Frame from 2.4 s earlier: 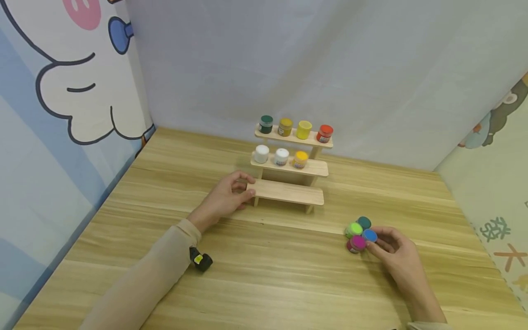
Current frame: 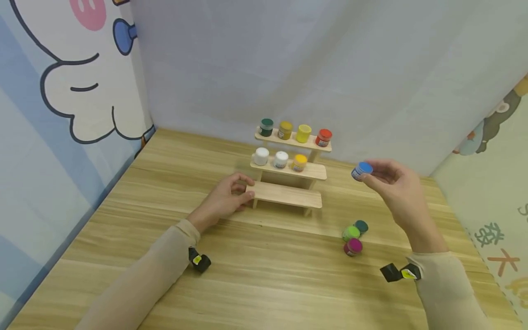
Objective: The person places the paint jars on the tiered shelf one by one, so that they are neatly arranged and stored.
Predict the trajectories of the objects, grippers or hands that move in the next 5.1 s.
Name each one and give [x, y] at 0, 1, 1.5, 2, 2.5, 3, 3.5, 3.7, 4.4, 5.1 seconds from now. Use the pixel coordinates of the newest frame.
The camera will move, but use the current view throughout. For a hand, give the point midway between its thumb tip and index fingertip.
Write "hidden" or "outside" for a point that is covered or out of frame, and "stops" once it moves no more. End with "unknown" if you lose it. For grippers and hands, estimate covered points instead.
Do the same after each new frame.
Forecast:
blue paint jar: [362, 171] [328, 160] [321, 165] stops
right hand: [352, 170] [320, 159] [314, 163] [313, 164] [313, 164] [314, 162] [320, 161] [325, 160] [350, 167] [368, 192]

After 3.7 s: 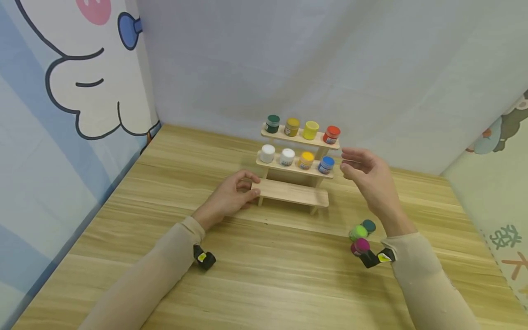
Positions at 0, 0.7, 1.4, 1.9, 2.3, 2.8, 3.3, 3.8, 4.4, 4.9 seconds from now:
right hand: [333, 158] [359, 166] [377, 192] [370, 207] [364, 213] [363, 216] [360, 220] stops

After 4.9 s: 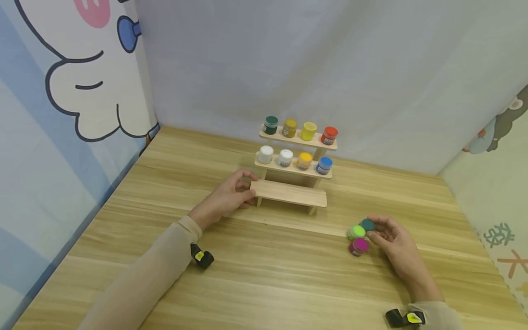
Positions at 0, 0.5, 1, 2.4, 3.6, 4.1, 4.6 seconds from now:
dark teal paint jar: [367, 226] [375, 219] [367, 197] [285, 173] [264, 181] stops
right hand: [358, 222] [367, 214] [358, 195] [280, 171] [259, 178] stops

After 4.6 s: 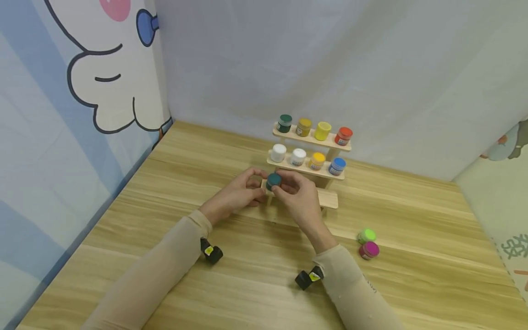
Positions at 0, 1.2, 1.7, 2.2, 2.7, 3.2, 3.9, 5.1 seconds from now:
right hand: [270, 179] [279, 177] [303, 174] [341, 171] [363, 185] [377, 204] [367, 219] [358, 230]

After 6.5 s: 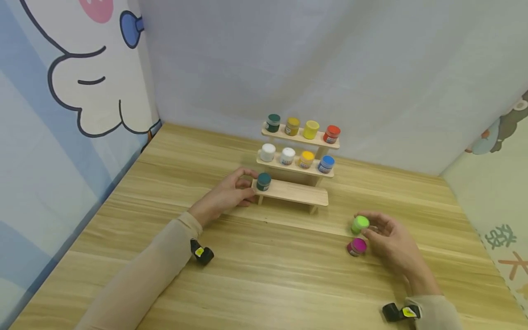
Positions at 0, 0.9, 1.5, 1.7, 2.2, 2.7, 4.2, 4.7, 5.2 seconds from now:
lime green paint jar: [360, 225] [332, 182] [298, 178] [292, 179] [286, 185] stops
right hand: [350, 219] [324, 180] [293, 176] [288, 176] [281, 182] [278, 183] [284, 177] [325, 161] [369, 167]

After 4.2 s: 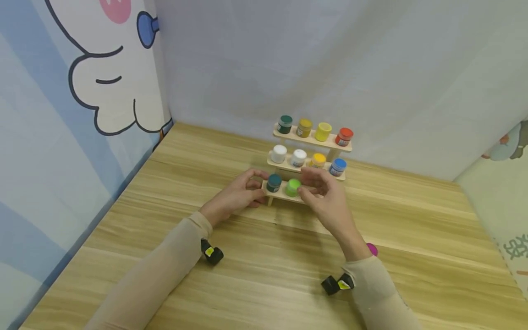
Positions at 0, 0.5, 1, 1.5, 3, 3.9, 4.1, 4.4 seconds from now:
right hand: [295, 178] [337, 164] [383, 171] [387, 198] [360, 243] stops

